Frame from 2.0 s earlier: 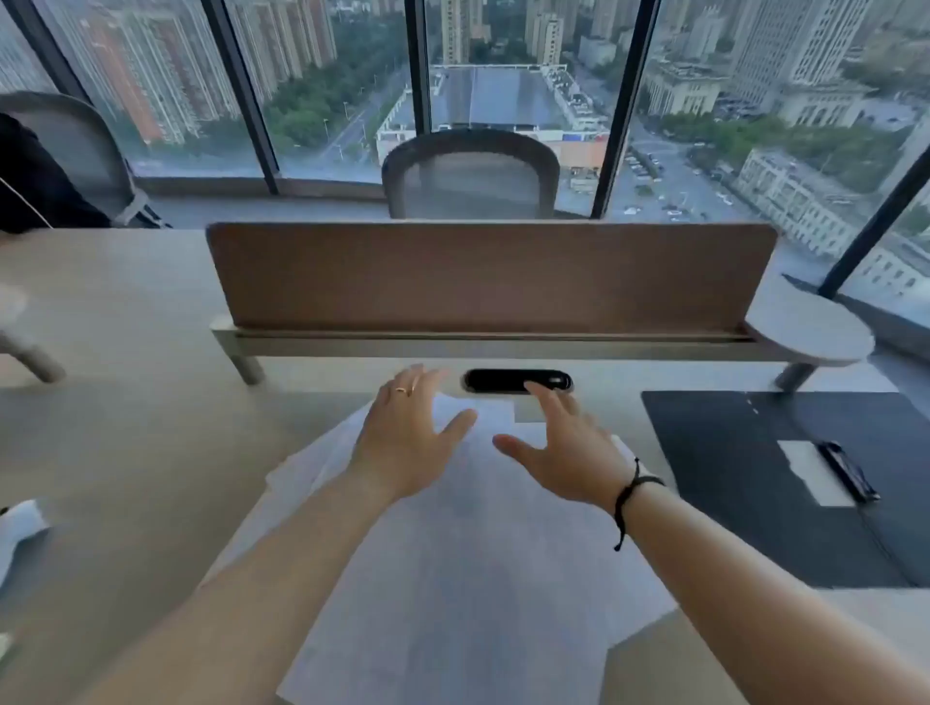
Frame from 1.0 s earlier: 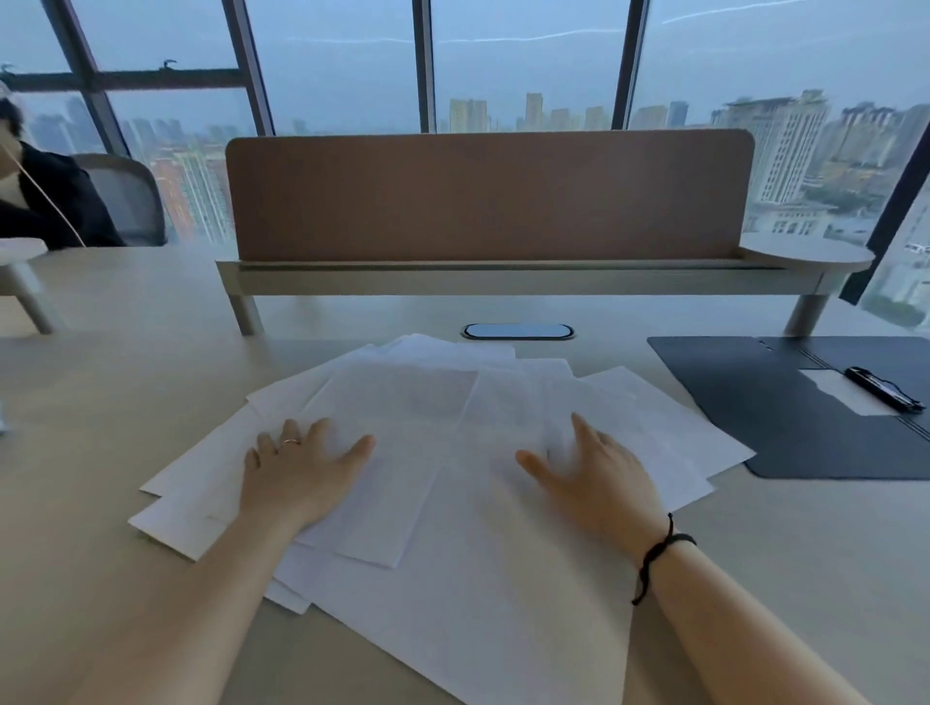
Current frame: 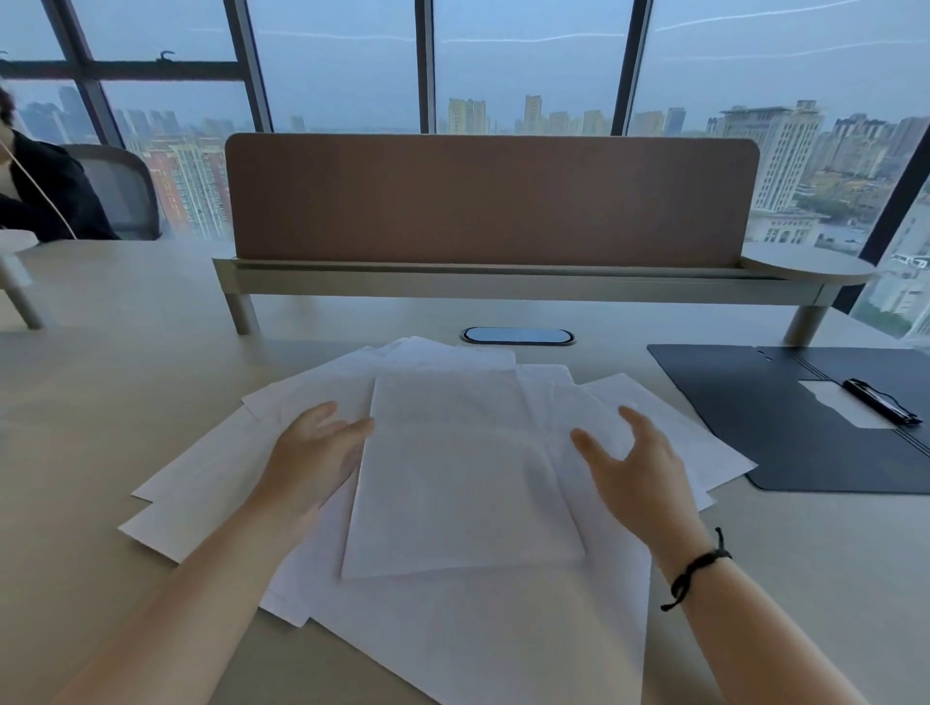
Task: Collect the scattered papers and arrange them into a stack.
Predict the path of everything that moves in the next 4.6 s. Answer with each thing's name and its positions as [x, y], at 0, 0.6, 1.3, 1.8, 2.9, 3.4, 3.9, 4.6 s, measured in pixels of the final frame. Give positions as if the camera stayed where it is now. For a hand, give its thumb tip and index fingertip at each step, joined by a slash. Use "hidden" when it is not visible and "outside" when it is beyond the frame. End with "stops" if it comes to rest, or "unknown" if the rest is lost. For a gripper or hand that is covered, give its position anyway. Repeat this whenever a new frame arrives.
stack of white paper sheets: [453, 472] [461, 484] [444, 486] [436, 467] [395, 432] [379, 455] [426, 476] [414, 469]
left hand: [380, 419]/[342, 402] [385, 463]/[399, 408] [374, 437]/[393, 430] [334, 422]/[346, 421] [327, 426]/[343, 425] [309, 421]/[313, 428] [360, 433]/[372, 433] [335, 423]/[349, 430]
right hand: [575, 427]/[619, 401] [538, 455]/[571, 413] [538, 512]/[514, 493] [572, 461]/[596, 498] [521, 536]/[530, 455] [543, 495]/[577, 436] [565, 437]/[622, 407] [622, 401]/[629, 417]

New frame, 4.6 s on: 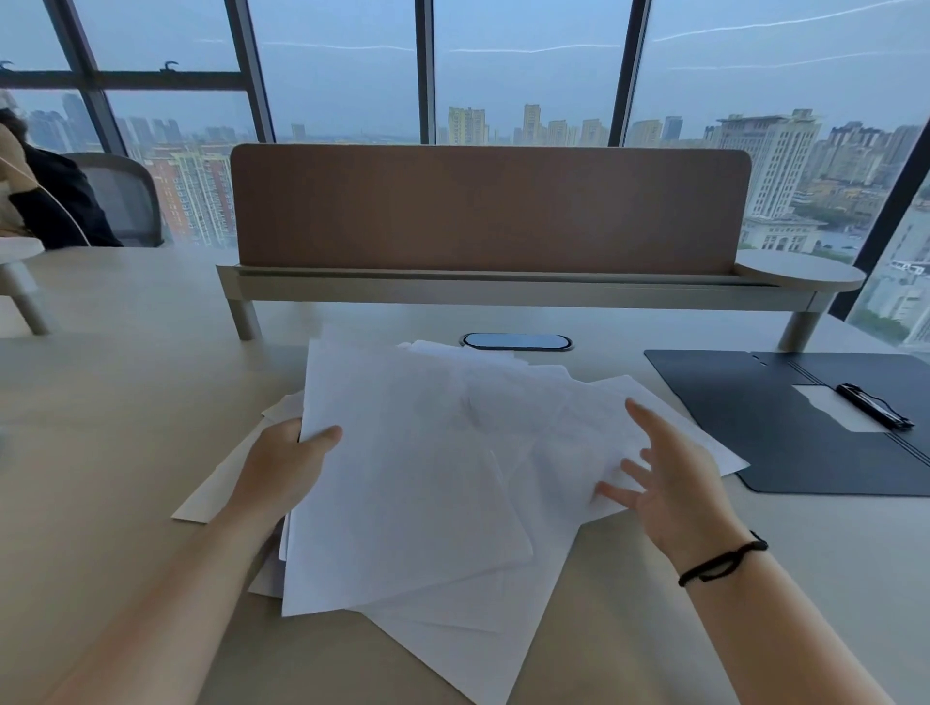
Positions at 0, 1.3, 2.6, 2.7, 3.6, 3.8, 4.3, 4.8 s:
stack of white paper sheets: [414, 472] [469, 487] [450, 405] [431, 404] [475, 477] [468, 494] [368, 430] [401, 467]
left hand: [337, 427]/[350, 434] [403, 437]/[347, 376] [392, 395]/[399, 401] [374, 396]/[383, 401] [416, 442]/[422, 432] [431, 456]/[394, 399] [317, 397]/[319, 399] [354, 421]/[365, 423]
right hand: [617, 404]/[625, 420] [562, 413]/[533, 435] [605, 374]/[564, 394] [626, 372]/[596, 392] [555, 464]/[532, 455] [536, 456]/[514, 468] [537, 473]/[575, 433] [513, 491]/[548, 439]

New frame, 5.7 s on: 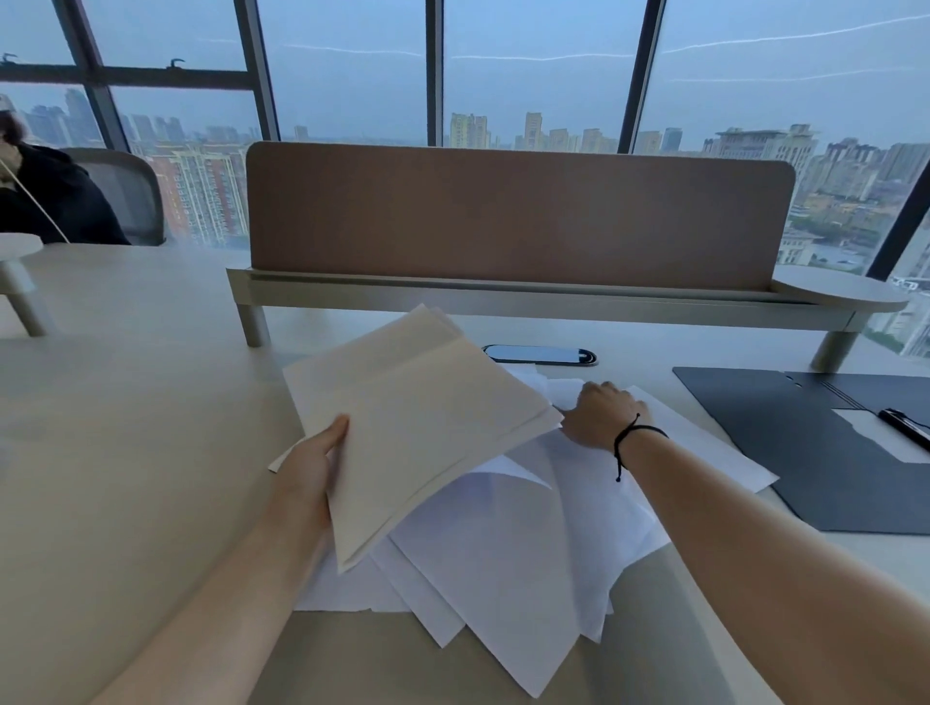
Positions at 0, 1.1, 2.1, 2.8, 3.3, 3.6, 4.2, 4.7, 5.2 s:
stack of white paper sheets: [414, 429] [471, 470] [490, 484] [490, 495] [472, 511] [495, 533] [500, 536] [562, 287] [558, 460]
left hand: [354, 416]/[381, 418] [379, 426]/[391, 423] [431, 463]/[423, 411] [433, 472]/[424, 425] [405, 462]/[403, 437] [437, 473]/[444, 444] [451, 479]/[459, 445] [453, 234]/[438, 170] [502, 422]/[471, 374]
right hand: [543, 404]/[585, 410] [626, 467]/[620, 464] [634, 440]/[624, 474] [703, 415]/[681, 406] [645, 452]/[620, 466] [596, 499]/[588, 508] [567, 464]/[587, 449] [654, 276]/[654, 249] [629, 469]/[626, 425]

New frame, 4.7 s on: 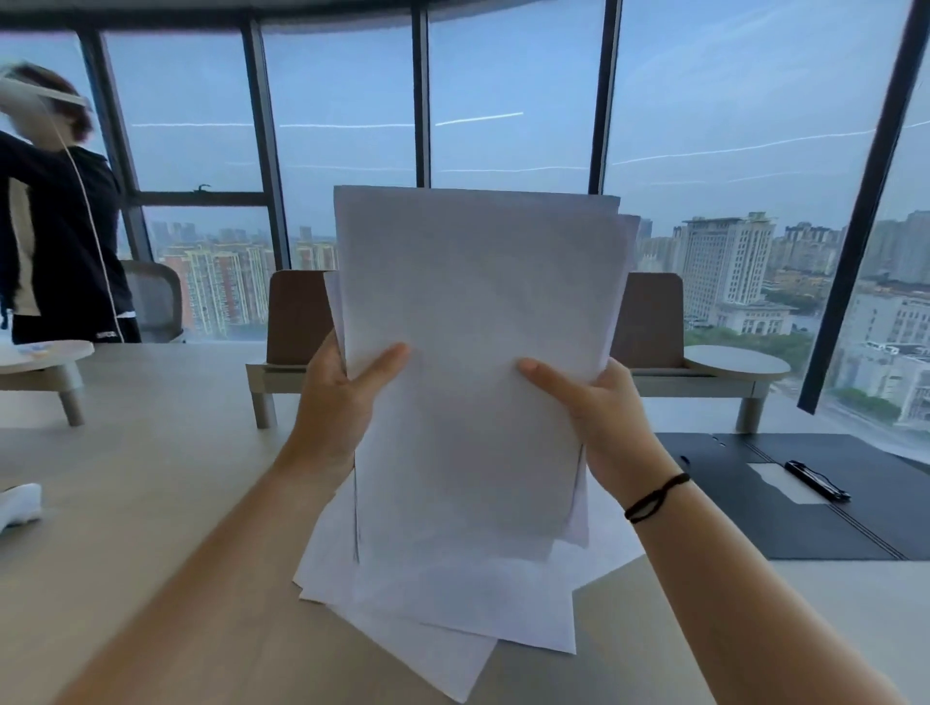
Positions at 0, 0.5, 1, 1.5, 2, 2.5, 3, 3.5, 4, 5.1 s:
stack of white paper sheets: [472, 378] [480, 490] [480, 481] [375, 433] [379, 448] [368, 450] [338, 439] [324, 436] [325, 442] [340, 444]
left hand: [406, 350]/[397, 316] [435, 461]/[425, 435] [436, 483]/[439, 463] [342, 470]/[350, 486] [367, 495]/[381, 491] [356, 497]/[368, 485] [340, 489]/[342, 487] [331, 482]/[334, 481] [333, 477]/[338, 476] [327, 479]/[349, 472]
right hand: [522, 370]/[530, 353] [525, 493]/[530, 467] [513, 488]/[523, 463] [545, 528]/[575, 519] [506, 536]/[535, 492] [477, 563]/[510, 494] [457, 559]/[501, 527] [543, 530]/[549, 541] [530, 531]/[597, 501] [459, 502]/[480, 492]

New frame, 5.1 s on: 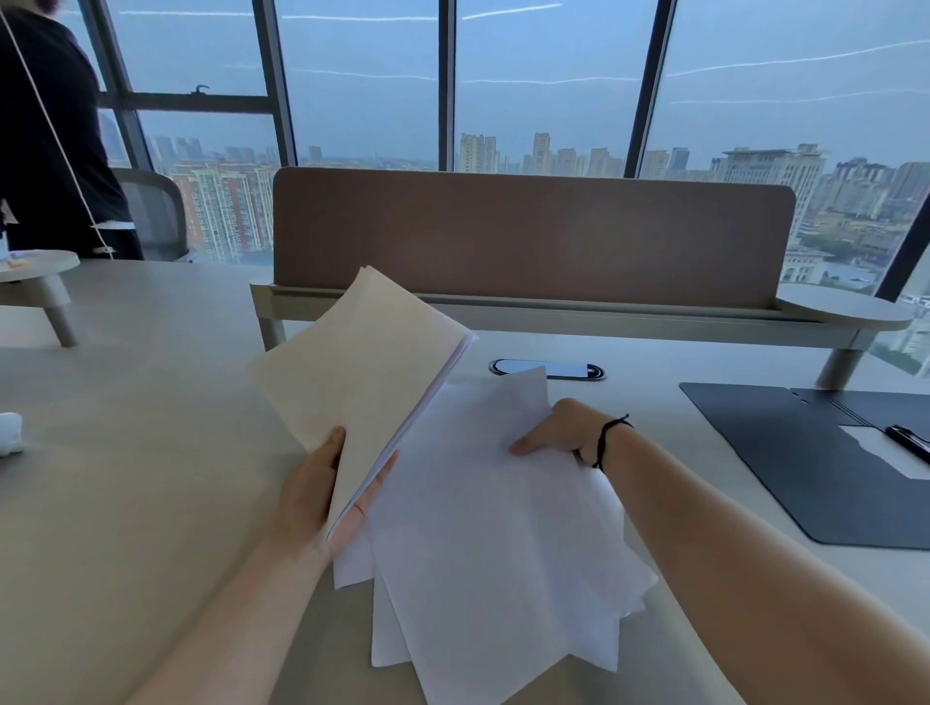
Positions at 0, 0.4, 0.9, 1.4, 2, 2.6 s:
stack of white paper sheets: [363, 385] [350, 384] [365, 386] [437, 433] [501, 514] [460, 460]
left hand: [348, 426]/[375, 419] [342, 426]/[364, 421] [341, 430]/[363, 421] [365, 428]/[388, 426] [439, 487]/[445, 498] [411, 477]/[411, 471]
right hand: [505, 459]/[526, 445] [610, 471]/[610, 486] [648, 469]/[669, 493] [657, 450]/[639, 444] [648, 450]/[626, 453] [635, 433]/[597, 457]

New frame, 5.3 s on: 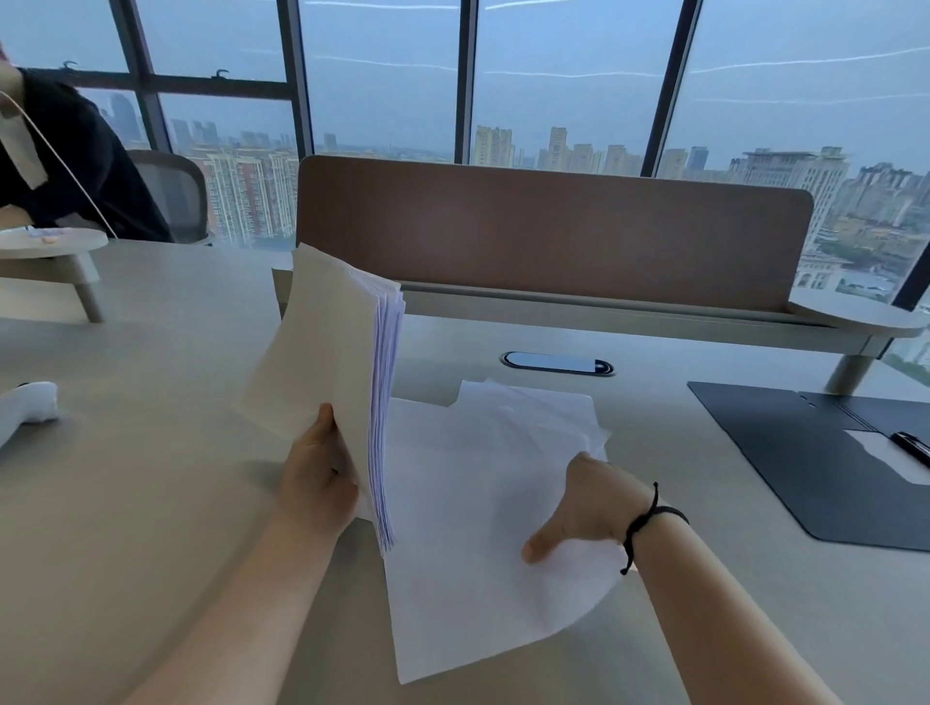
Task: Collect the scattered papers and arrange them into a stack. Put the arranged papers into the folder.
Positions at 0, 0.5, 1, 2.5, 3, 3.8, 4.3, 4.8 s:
stack of white paper sheets: hidden hidden [343, 381] [509, 465] [575, 397] [577, 450] [567, 452] [590, 446]
right hand: [521, 559]/[570, 497] [498, 443]/[511, 424] [506, 443]/[536, 438] [615, 423]/[587, 439] [662, 401]/[650, 367] [682, 396]/[657, 372] [641, 468]/[618, 463] [652, 430]/[640, 476]

